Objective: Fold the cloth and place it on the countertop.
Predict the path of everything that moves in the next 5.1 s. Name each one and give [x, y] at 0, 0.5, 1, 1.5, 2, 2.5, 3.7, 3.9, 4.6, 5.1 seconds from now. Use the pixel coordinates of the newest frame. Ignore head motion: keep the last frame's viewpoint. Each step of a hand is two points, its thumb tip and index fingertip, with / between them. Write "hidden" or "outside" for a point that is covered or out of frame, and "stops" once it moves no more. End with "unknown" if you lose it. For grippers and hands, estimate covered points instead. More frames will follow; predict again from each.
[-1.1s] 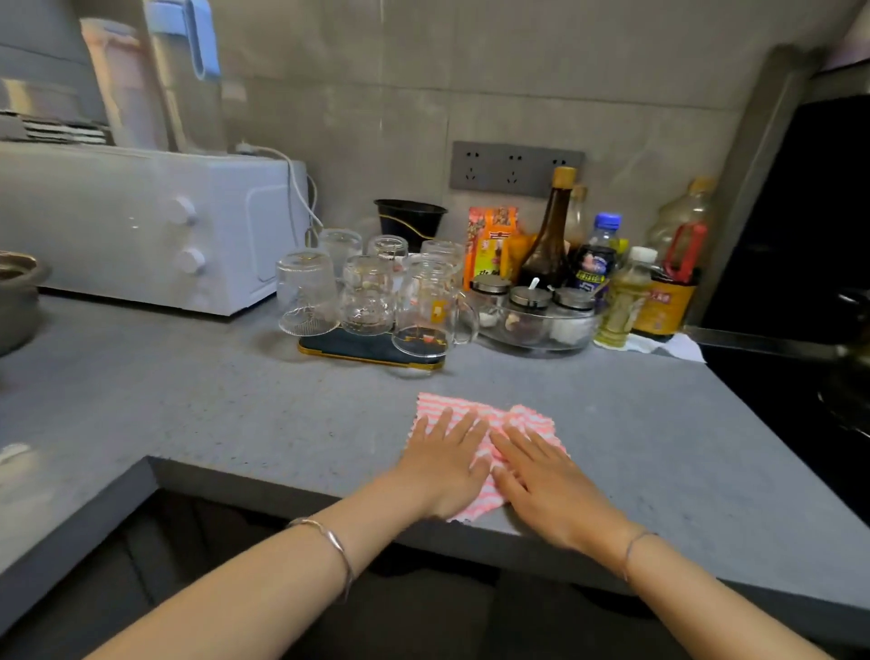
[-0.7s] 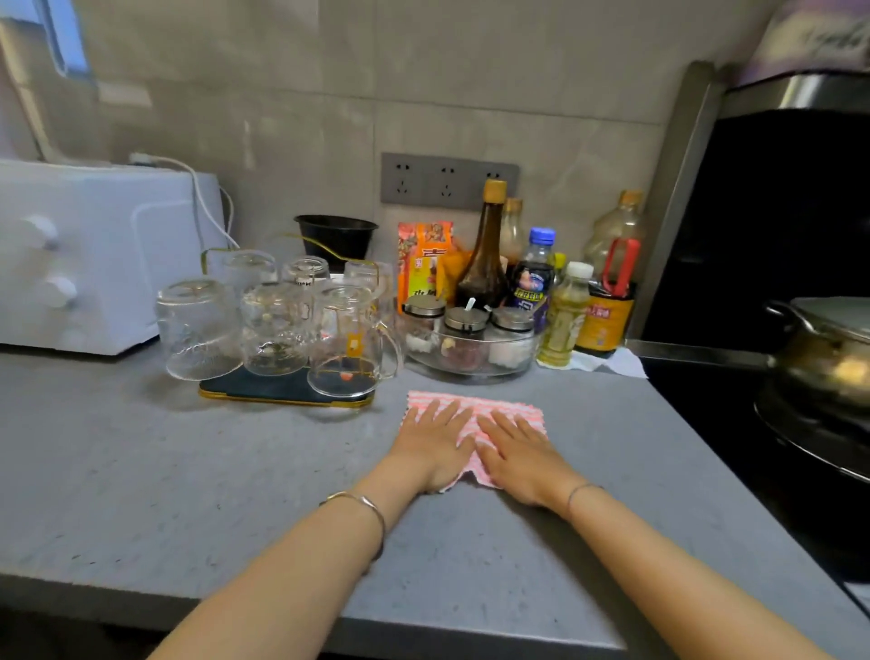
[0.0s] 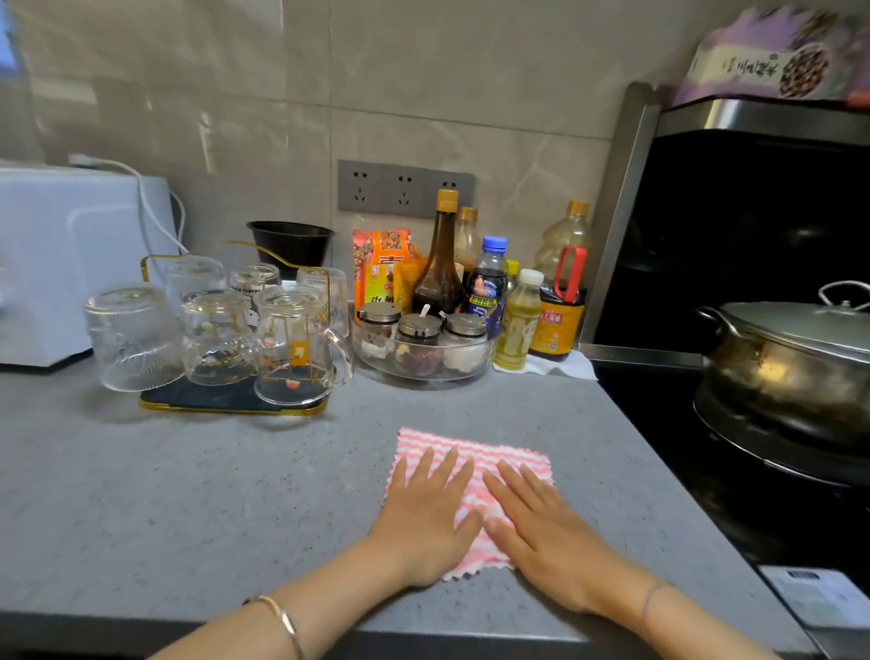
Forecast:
pink and white striped cloth: [473, 497] [479, 536] [483, 510] [493, 435] [484, 501] [474, 489] [461, 450] [470, 369] [453, 505] [452, 513]
left hand: [473, 503]/[469, 450] [450, 469]/[442, 432] [435, 408]/[425, 421] [423, 399]/[429, 404] [415, 457]/[417, 459] [414, 457]/[424, 429] [442, 345]/[452, 350] [442, 348]/[454, 336] [425, 466]/[423, 461] [439, 500]/[438, 468]
right hand: [494, 522]/[484, 462] [521, 483]/[523, 462] [536, 433]/[553, 438] [566, 436]/[565, 438] [544, 479]/[541, 481] [512, 449]/[513, 439] [518, 340]/[495, 343] [523, 350]/[502, 347] [489, 467]/[484, 473] [475, 502]/[479, 489]

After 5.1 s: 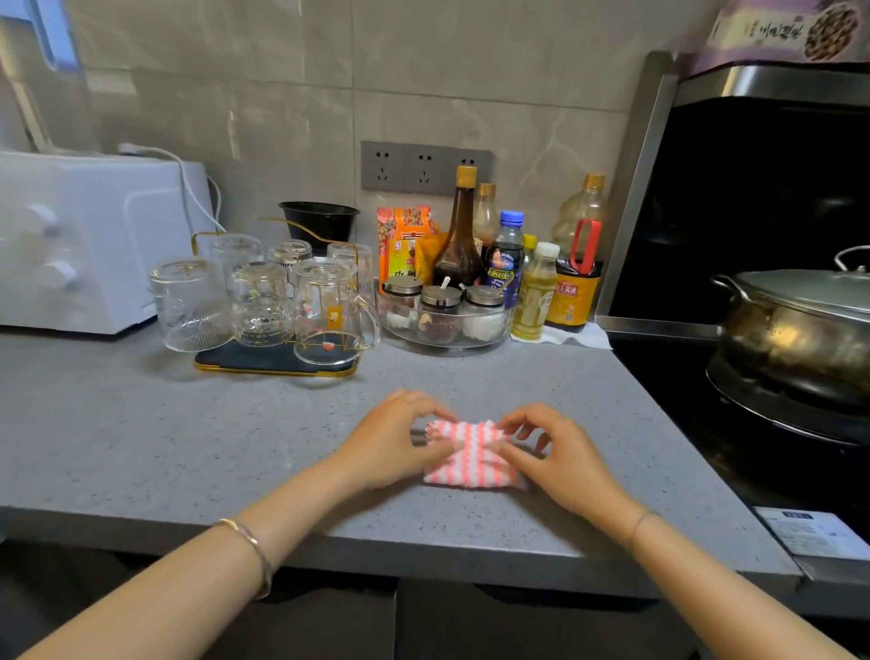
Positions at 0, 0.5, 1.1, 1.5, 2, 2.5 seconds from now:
pink and white striped cloth: [472, 455] [476, 470] [469, 464] [481, 459] [424, 403] [399, 355]
left hand: [460, 443]/[459, 418] [446, 471]/[446, 464] [439, 436]/[443, 424] [498, 457]/[479, 448] [412, 382]/[424, 387] [344, 395]/[340, 377]
right hand: [492, 445]/[495, 434] [515, 479]/[502, 472] [499, 437]/[501, 440] [494, 427]/[483, 434] [433, 393]/[422, 391] [403, 346]/[403, 349]

